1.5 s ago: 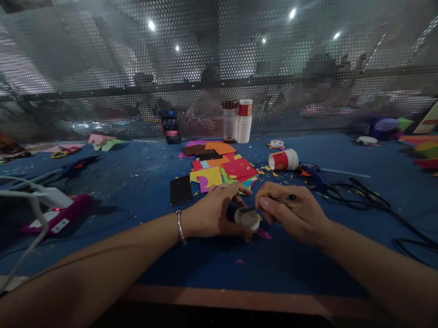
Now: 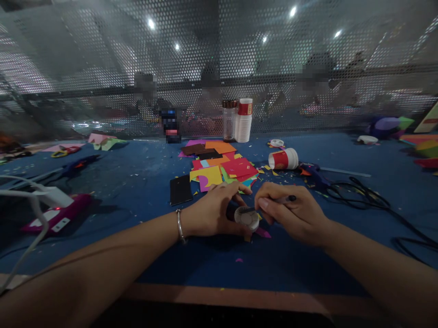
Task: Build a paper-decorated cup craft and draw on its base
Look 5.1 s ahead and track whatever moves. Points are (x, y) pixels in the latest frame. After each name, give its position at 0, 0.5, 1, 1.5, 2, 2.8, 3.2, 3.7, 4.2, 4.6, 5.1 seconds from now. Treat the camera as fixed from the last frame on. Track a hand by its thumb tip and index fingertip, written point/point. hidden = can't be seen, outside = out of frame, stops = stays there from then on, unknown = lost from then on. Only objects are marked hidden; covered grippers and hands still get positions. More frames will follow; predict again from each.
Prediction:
black pen: (269, 203) (269, 203) (267, 205) (274, 200) (284, 197) (278, 201) (275, 202) (271, 202) (272, 205) (270, 206) (274, 204)
left hand: (254, 240)/(253, 199) (253, 240)/(253, 200) (253, 240)/(253, 199) (256, 243)/(251, 195) (248, 239)/(259, 191) (255, 248)/(252, 194) (250, 242)/(251, 197) stops
right hand: (260, 200)/(264, 218) (259, 201)/(263, 218) (257, 201)/(261, 218) (268, 194)/(267, 210) (274, 190)/(275, 205) (269, 194)/(269, 210) (267, 196)/(266, 212) (265, 197)/(263, 212) (265, 199)/(268, 216) (263, 200)/(264, 215) (268, 198)/(267, 215)

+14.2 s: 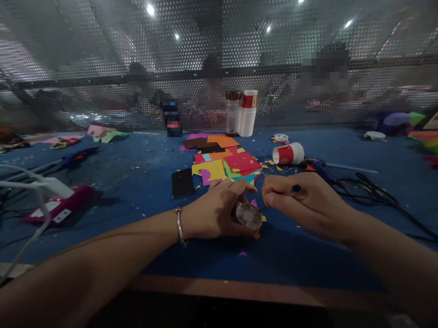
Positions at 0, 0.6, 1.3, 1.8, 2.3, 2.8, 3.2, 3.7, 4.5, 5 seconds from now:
black pen: (278, 200) (261, 198) (274, 196) (278, 196) (261, 199) (276, 190) (276, 189) (277, 192) (278, 196) (278, 197)
right hand: (267, 195)/(284, 212) (256, 186)/(259, 202) (268, 191)/(272, 207) (267, 193)/(280, 209) (256, 186)/(261, 203) (268, 179)/(270, 192) (270, 182)/(270, 197) (272, 185)/(269, 202) stops

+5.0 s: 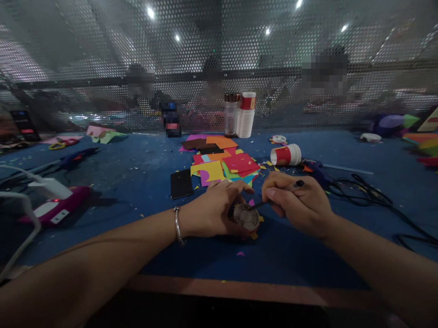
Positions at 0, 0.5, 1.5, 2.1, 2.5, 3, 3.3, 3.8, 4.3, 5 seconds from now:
paper-decorated cup with white base: (245, 216) (245, 216) (245, 216) (244, 216) (238, 197) (237, 192) (240, 204) (246, 212) stops
black pen: (275, 197) (275, 196) (270, 196) (278, 197) (294, 179) (261, 174) (259, 184) (278, 178) (272, 189) (272, 188)
left hand: (251, 241)/(252, 200) (251, 241)/(253, 196) (253, 239)/(252, 203) (252, 239)/(253, 198) (248, 211)/(244, 184) (250, 204)/(233, 186) (262, 231)/(238, 198) (255, 234)/(243, 200) (250, 233)/(245, 206) (251, 231)/(242, 208)
right hand: (268, 188)/(268, 205) (267, 188)/(269, 205) (262, 191)/(261, 207) (270, 189)/(270, 207) (288, 170)/(278, 182) (248, 186)/(250, 179) (251, 195)/(248, 191) (270, 168)/(268, 194) (262, 176)/(260, 199) (263, 177)/(259, 198)

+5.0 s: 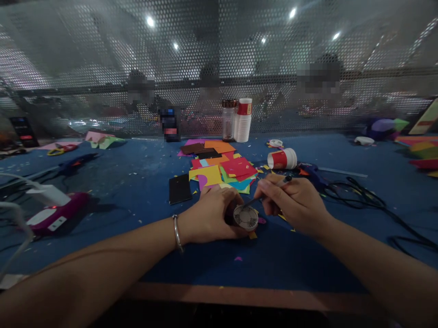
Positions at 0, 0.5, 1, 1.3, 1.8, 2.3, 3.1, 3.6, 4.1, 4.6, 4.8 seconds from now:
right hand: (259, 182)/(256, 203) (259, 184)/(258, 206) (259, 183)/(257, 204) (260, 182)/(259, 206) (261, 181)/(261, 205) (260, 181)/(261, 208) (260, 181)/(263, 207) (261, 184)/(262, 207) (260, 187)/(263, 210) (258, 189)/(262, 212) (259, 189)/(265, 214)

